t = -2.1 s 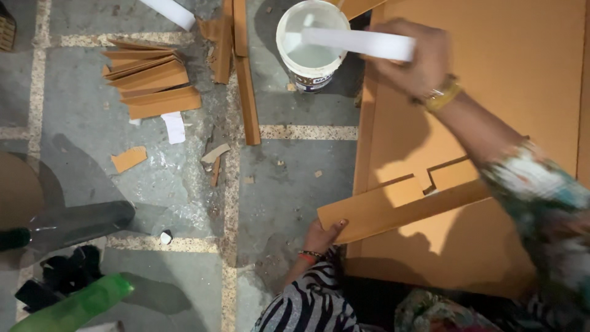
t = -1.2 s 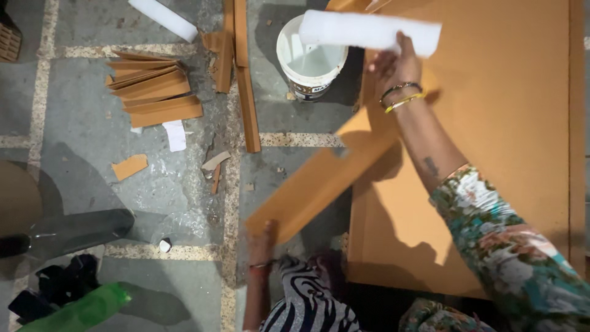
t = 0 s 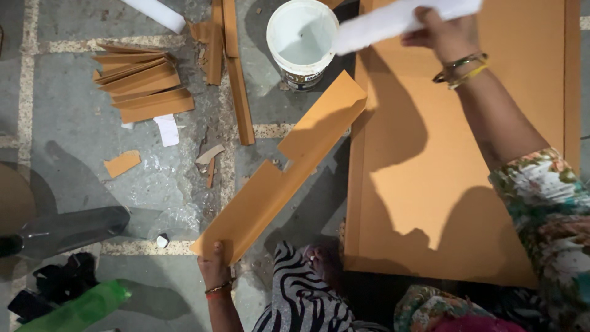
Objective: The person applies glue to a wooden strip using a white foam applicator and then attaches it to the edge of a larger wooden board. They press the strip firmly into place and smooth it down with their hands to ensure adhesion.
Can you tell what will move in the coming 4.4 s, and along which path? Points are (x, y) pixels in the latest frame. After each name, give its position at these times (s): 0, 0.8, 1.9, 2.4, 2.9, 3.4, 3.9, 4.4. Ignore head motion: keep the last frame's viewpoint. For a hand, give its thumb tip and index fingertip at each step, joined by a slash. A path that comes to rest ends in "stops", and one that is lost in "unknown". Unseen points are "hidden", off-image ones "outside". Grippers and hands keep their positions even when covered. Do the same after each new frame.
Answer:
notched brown angled strip: (289, 172) (291, 158) (388, 204) (399, 208) (405, 207) (422, 210) (433, 217) (415, 213)
white foam strip: (404, 20) (419, 72) (489, 199) (498, 216) (494, 212) (515, 190) (489, 185) (495, 214)
left hand: (217, 242)/(216, 236) (210, 226)/(210, 218) (297, 200)/(285, 192) (308, 195)/(287, 176) (309, 198)/(297, 185) (329, 198)/(329, 184) (341, 221)/(333, 191) (322, 235)/(312, 217)
right hand: (422, 8)/(419, 10) (461, 57)/(433, 55) (472, 216)/(457, 200) (481, 228)/(469, 209) (481, 224)/(456, 211) (468, 199)/(470, 182) (464, 189)/(464, 182) (459, 203)/(471, 190)

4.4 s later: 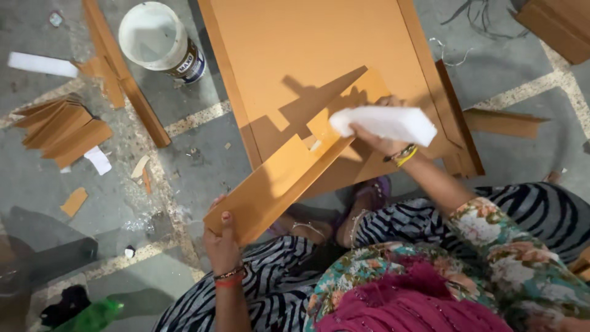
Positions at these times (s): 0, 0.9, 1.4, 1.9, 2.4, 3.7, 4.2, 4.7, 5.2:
notched brown angled strip: (313, 155) (296, 170) stops
white foam strip: (385, 124) (372, 129) (365, 153) (378, 127) (352, 158) (415, 99) (424, 88) (429, 93) (420, 114)
left hand: (226, 212)/(220, 199) (192, 225)/(194, 228) (198, 227)/(188, 230) (198, 228)/(189, 230) (207, 230)/(192, 238) stops
right hand: (352, 127)/(355, 111) (339, 129)/(343, 111) (326, 155)/(324, 140) (343, 129)/(345, 113) (311, 146)/(312, 133) (370, 114)/(378, 98) (376, 95)/(384, 78) (383, 100)/(390, 79) (373, 119)/(381, 99)

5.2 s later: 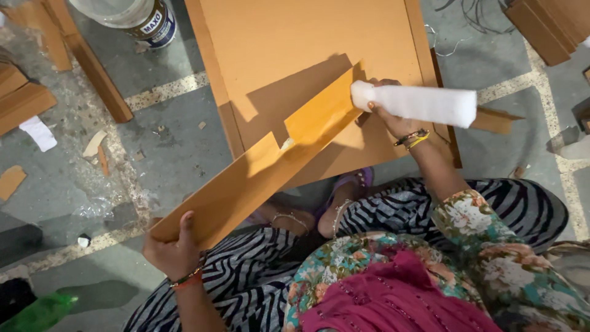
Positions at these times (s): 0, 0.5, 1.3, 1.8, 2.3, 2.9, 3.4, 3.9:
white foam strip: (417, 102) (391, 131) (405, 117) (397, 128) (389, 138) (377, 152) (359, 174) (326, 198)
left hand: (189, 211)/(174, 219) (189, 211)/(177, 221) (152, 234)/(164, 215) (142, 244)/(170, 217) (144, 242)/(172, 220) (147, 240)/(175, 220) (148, 236)/(177, 218) (138, 243)/(170, 219)
right hand: (370, 104)/(379, 85) (343, 127)/(352, 108) (354, 115)/(363, 97) (339, 130)/(346, 112) (331, 142)/(336, 123) (318, 153)/(324, 138) (302, 176)/(300, 160) (272, 200)/(268, 183)

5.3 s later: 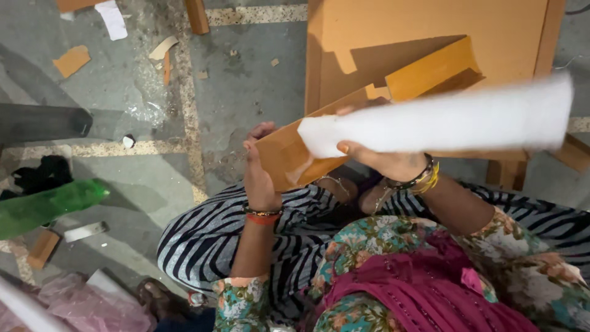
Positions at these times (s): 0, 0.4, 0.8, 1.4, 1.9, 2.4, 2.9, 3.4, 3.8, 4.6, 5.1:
notched brown angled strip: (380, 107) (392, 111) (387, 107) (393, 105) (393, 105) (393, 108) (391, 110) (389, 105) (388, 110) (398, 95) (399, 105)
white foam strip: (438, 123) (399, 190) (443, 153) (422, 171) (395, 175) (388, 197) (433, 145) (448, 153) (467, 138) (442, 136) (395, 169)
left hand: (243, 145)/(272, 129) (258, 147)/(285, 133) (254, 143)/(279, 132) (263, 146)/(281, 139) (263, 145)/(279, 142) (264, 146)/(277, 147) (268, 149)/(281, 146) (262, 149)/(279, 145) (254, 142)/(274, 135) (274, 133)/(310, 115) (282, 143)/(308, 117)
right hand: (339, 147)/(343, 119) (362, 155)/(351, 144) (381, 133)/(388, 120) (367, 149)/(374, 122) (349, 136)/(353, 115) (347, 154)/(349, 137) (387, 103)/(399, 91) (386, 131)/(396, 112) (405, 110)/(421, 93) (344, 132)/(347, 112) (315, 156)/(297, 137)

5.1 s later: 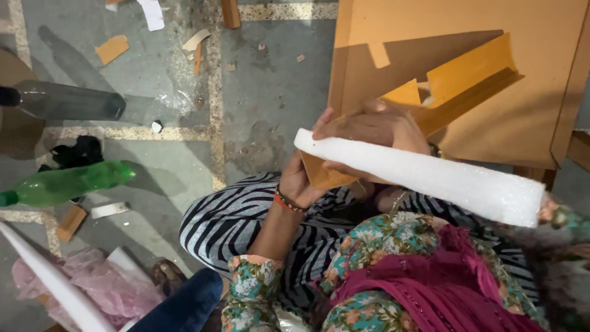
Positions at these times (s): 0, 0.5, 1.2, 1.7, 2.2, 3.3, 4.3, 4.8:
notched brown angled strip: (426, 109) (429, 107) (430, 98) (431, 99) (436, 105) (359, 100) (360, 93) (353, 92)
white foam strip: (420, 175) (416, 219) (444, 216) (476, 179) (531, 82) outside outside outside
left hand: (301, 140)/(329, 115) (309, 140)/(324, 134) (303, 138)/(321, 134) (295, 135)/(316, 137) (291, 130)/(309, 136) (216, 125)/(233, 108) (222, 116)/(237, 101) (209, 116)/(234, 100)
right hand: (336, 155)/(320, 136) (356, 196)/(319, 185) (386, 182)/(364, 175) (442, 139)/(415, 133) (527, 64)/(521, 57) outside outside outside

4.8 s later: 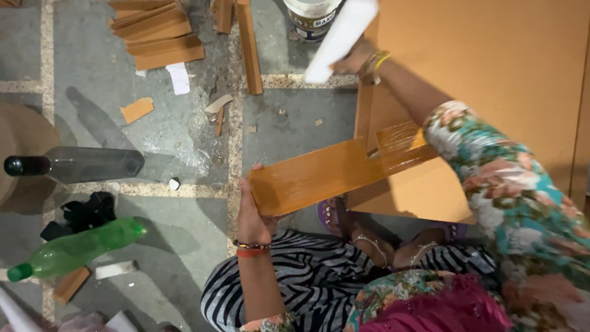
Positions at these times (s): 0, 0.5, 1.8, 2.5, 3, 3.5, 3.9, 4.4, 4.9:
notched brown angled strip: (372, 164) (372, 168) (429, 198) (359, 167) (328, 157) (291, 176) (249, 196) (281, 207) (291, 197)
white foam strip: (342, 39) (313, 64) stops
left hand: (241, 181)/(262, 166) (245, 183)/(264, 167) (386, 237)/(381, 209) (298, 189)/(290, 177) (257, 177)/(257, 158) (310, 204)/(303, 156) (363, 225)/(349, 176) (388, 241)/(371, 188) (384, 230)/(375, 194)
right hand: (336, 69)/(333, 52) (336, 84)/(336, 64) (430, 235)/(444, 176) (459, 188)/(473, 133) (419, 183)/(440, 127) (391, 203)/(401, 153) (369, 224)/(370, 175) (377, 240)/(379, 189) (386, 215)/(372, 198)

